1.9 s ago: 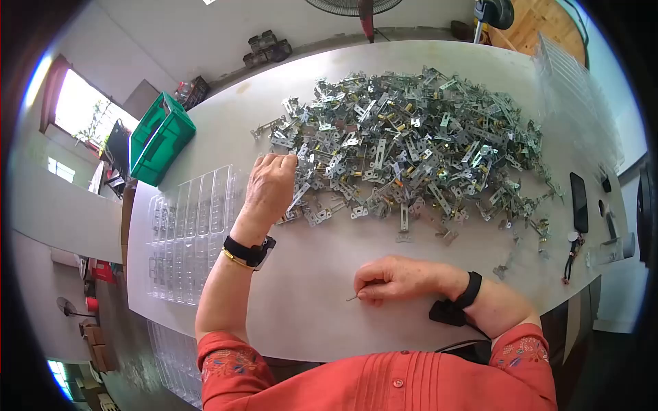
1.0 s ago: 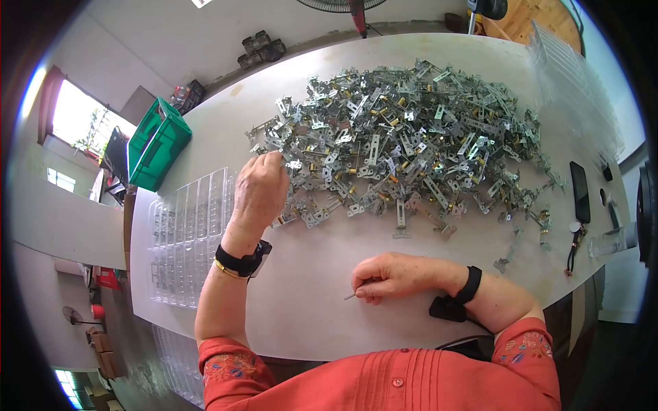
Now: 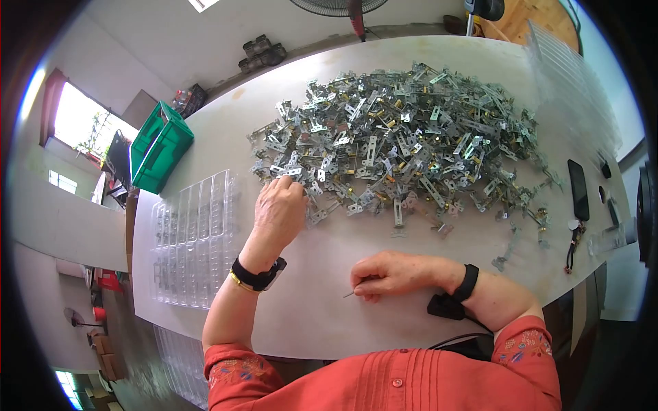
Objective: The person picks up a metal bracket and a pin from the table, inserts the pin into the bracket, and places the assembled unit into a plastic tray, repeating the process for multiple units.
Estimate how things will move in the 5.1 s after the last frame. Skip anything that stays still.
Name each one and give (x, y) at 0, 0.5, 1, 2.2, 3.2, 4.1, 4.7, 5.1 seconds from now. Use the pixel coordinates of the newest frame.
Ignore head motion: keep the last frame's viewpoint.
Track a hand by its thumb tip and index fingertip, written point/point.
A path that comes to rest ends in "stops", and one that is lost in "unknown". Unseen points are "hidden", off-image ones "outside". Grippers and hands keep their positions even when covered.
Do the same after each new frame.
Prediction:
thin metal pin: (350, 295) (349, 295) (349, 295) (347, 355) (381, 198) (381, 199) (388, 213) (388, 223)
metal bracket with brass roller: hidden (301, 197) (331, 210) (373, 180) (366, 220) (365, 222) (367, 222) (369, 231)
left hand: (304, 197)/(299, 195) (298, 199)/(293, 194) (322, 191)/(326, 190) (353, 163)/(363, 161) (366, 203)/(375, 207) (368, 201)/(373, 208) (376, 216)/(374, 216) (384, 229)/(382, 226)
right hand: (358, 292)/(363, 293) (357, 293)/(362, 293) (359, 293)/(362, 293) (352, 351)/(357, 352) (393, 200)/(389, 209) (391, 206)/(393, 211) (394, 217)/(393, 208) (394, 224)/(395, 223)

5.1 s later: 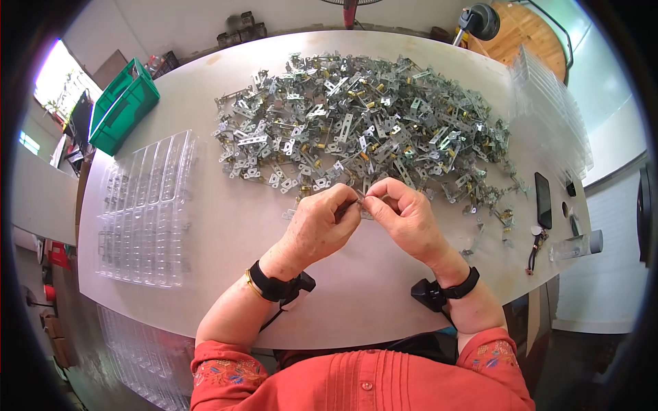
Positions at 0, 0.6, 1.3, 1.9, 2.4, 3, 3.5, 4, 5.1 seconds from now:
thin metal pin: (361, 199) (370, 184) (364, 194) (366, 202) (374, 199) (377, 187) (382, 173) (371, 188) (367, 193)
metal bracket with brass roller: (339, 206) (336, 204) (336, 201) (341, 213) (340, 210) (354, 209) (352, 179) (343, 206) (339, 196)
left hand: (356, 205)/(353, 202) (340, 188)/(346, 192) (346, 200)/(347, 201) (360, 218)/(360, 214) (358, 211)/(357, 214) (346, 188)/(366, 197) (340, 186)/(349, 167) (343, 187)/(350, 201) (347, 189)/(347, 203)
right hand: (368, 200)/(368, 200) (377, 193)/(375, 198) (373, 200)/(375, 203) (372, 201)/(370, 208) (385, 204)/(385, 203) (385, 200)/(382, 197) (389, 181)/(380, 182) (381, 197)/(379, 201) (376, 200)/(377, 205)

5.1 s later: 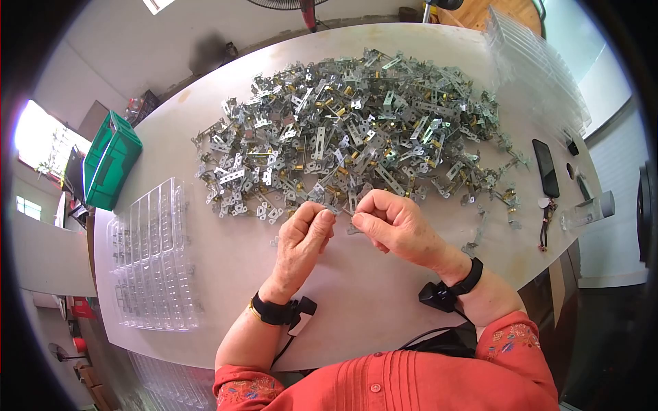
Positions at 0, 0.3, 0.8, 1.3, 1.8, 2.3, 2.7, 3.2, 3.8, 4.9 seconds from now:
thin metal pin: (347, 214) (348, 215) (343, 217) (351, 205) (347, 209) (348, 208) (358, 197) (346, 221) (358, 202) (348, 209)
metal bracket with brass roller: (322, 220) (320, 223) (326, 229) (317, 224) (321, 226) (336, 229) (340, 228) (332, 235) (340, 215) (322, 220)
left hand: (328, 212)/(332, 224) (334, 216)/(335, 224) (347, 226)/(340, 229) (314, 205)/(325, 221) (324, 211)/(331, 226) (341, 223)/(342, 235) (350, 232)/(349, 243) (334, 216)/(341, 233) (325, 210)/(352, 230) (340, 223)/(326, 207)
right hand: (358, 220)/(361, 224) (357, 214)/(357, 212) (355, 220)/(356, 216) (359, 212)/(359, 218) (356, 215)/(359, 219) (360, 212)/(353, 217) (363, 207)/(363, 211) (356, 226)/(356, 222) (368, 211)/(366, 207) (361, 217)/(363, 217)

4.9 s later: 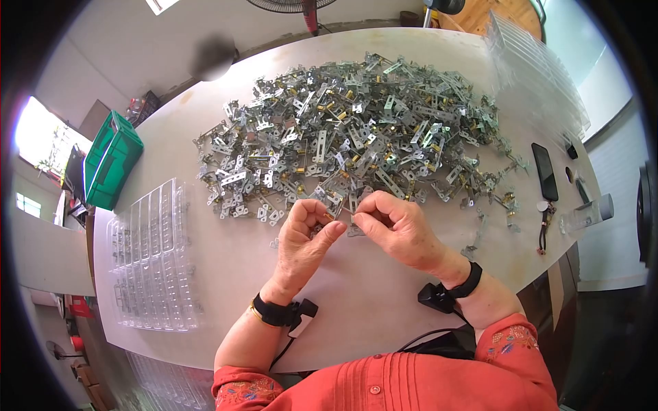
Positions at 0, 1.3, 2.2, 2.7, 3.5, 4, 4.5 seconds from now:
thin metal pin: (349, 212) (364, 196) (361, 197) (352, 236) (337, 293) stops
metal bracket with brass roller: (323, 222) (323, 220) (343, 216) (230, 206) (125, 298) (131, 291) hidden
left hand: (341, 225)/(327, 209) (340, 225)/(330, 212) (347, 230)/(338, 219) (232, 201)/(221, 195) (129, 297)/(128, 298) (134, 295)/(132, 296) (134, 290)/(131, 292)
right hand: (362, 220)/(363, 220) (373, 200)/(370, 202) (381, 192)/(373, 187) (351, 261)/(348, 262) (344, 293)/(343, 293) stops

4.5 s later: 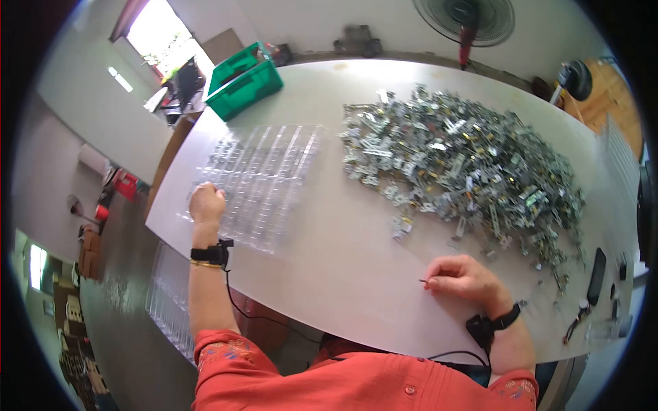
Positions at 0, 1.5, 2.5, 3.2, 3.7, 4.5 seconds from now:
thin metal pin: (424, 281) (425, 279) (443, 247) (455, 231) stops
metal bracket with brass roller: hidden (406, 196) (429, 241) (441, 236) (431, 227) (431, 228)
left hand: (220, 194)/(215, 194) (406, 218)/(402, 215) (428, 232)/(431, 234) (434, 251)/(431, 238) (429, 236)/(431, 236) (427, 228)/(425, 233)
right hand: (431, 282)/(428, 283) (435, 281)/(431, 282) (450, 255)/(446, 251) (461, 238)/(454, 234) (461, 236)/(454, 232) (456, 237)/(454, 230)

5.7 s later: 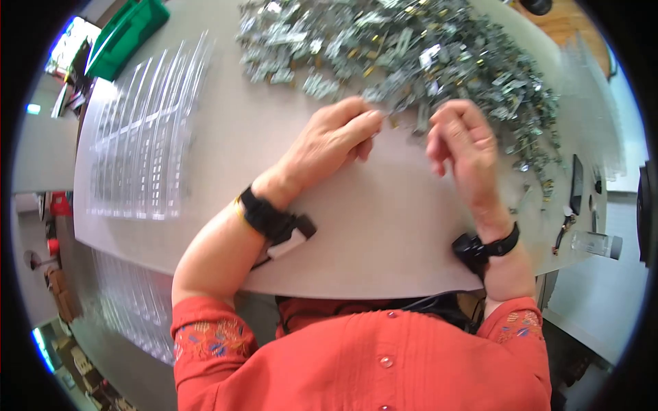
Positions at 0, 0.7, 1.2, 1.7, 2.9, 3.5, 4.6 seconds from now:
thin metal pin: hidden (413, 119) (413, 122) (415, 121) (440, 106) (428, 113) (406, 131)
metal bracket with brass roller: (378, 121) (372, 119) (381, 122) (398, 141) (394, 112) (387, 135) (374, 140)
left hand: (382, 116)/(378, 135) (370, 100)/(373, 122) (378, 110)/(378, 129) (388, 133)/(383, 149) (361, 98)/(386, 103) (377, 119)/(388, 108) (380, 125)/(380, 125)
right hand: (444, 114)/(435, 120) (424, 131)/(418, 132) (422, 133)/(416, 131) (428, 133)/(412, 135) (447, 118)/(436, 119) (435, 122)/(426, 122) (418, 143)/(414, 130)

